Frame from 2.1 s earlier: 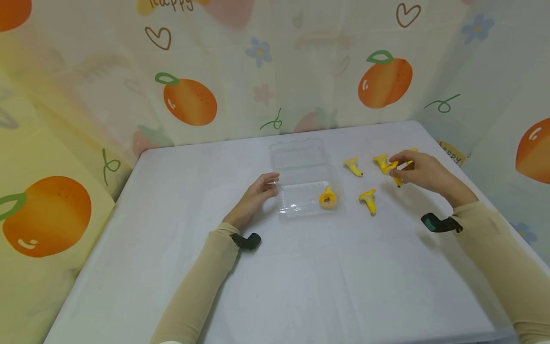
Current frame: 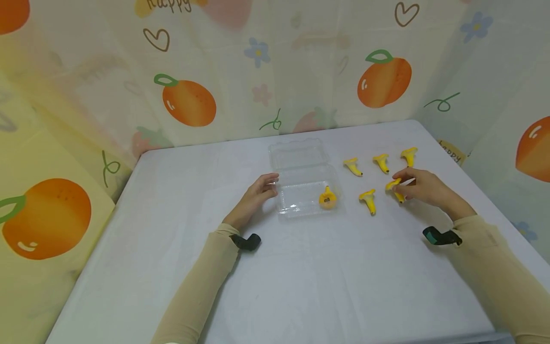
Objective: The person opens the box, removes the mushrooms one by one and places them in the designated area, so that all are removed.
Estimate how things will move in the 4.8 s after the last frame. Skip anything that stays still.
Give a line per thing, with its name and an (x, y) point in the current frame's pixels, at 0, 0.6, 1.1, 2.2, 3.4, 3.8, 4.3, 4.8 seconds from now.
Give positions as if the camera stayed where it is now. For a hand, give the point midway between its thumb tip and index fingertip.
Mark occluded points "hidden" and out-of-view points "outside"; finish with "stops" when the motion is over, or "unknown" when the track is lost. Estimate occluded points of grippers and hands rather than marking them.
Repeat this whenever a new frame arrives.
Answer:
right hand: (386, 185) (386, 187) (386, 189) (383, 178) (356, 162) (347, 160) (336, 162) (327, 167)

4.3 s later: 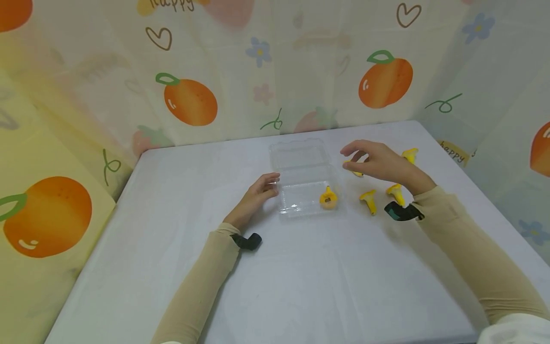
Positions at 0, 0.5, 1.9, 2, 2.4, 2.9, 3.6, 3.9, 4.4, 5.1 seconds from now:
right hand: (338, 162) (329, 167) (315, 183) (316, 183) (317, 188) stops

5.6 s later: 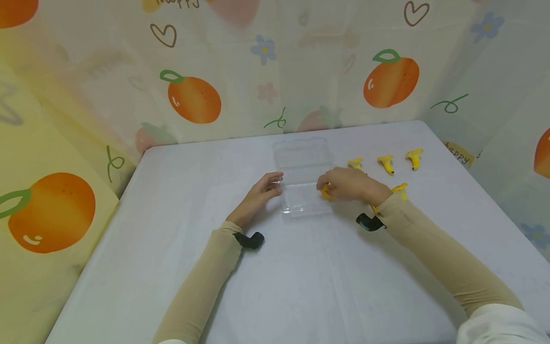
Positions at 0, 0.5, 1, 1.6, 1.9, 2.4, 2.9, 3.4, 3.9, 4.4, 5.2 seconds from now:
yellow toy mushroom: (327, 192) (322, 185) (317, 178) (320, 176) (322, 172) (328, 168) (333, 165) (343, 161) (358, 158) (363, 159) (377, 160)
right hand: (319, 190) (314, 183) (313, 180) (317, 181) (318, 176) (323, 172) (329, 167) (339, 164) (353, 161) (359, 161) (370, 163)

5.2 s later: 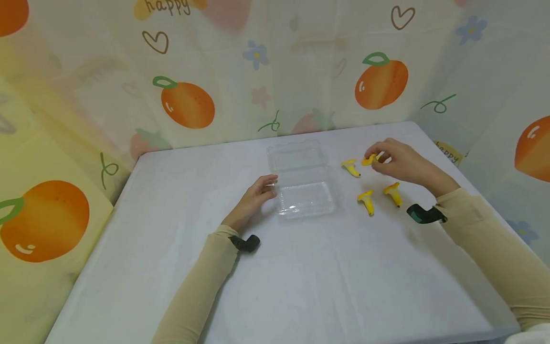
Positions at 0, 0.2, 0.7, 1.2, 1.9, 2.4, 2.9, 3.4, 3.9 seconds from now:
yellow toy mushroom: (369, 161) (372, 160) (378, 163) (387, 168) (397, 171) (406, 173) (414, 176) (417, 180) (420, 183)
right hand: (362, 163) (364, 163) (371, 166) (378, 169) (388, 173) (397, 175) (404, 178) (408, 182) (410, 185)

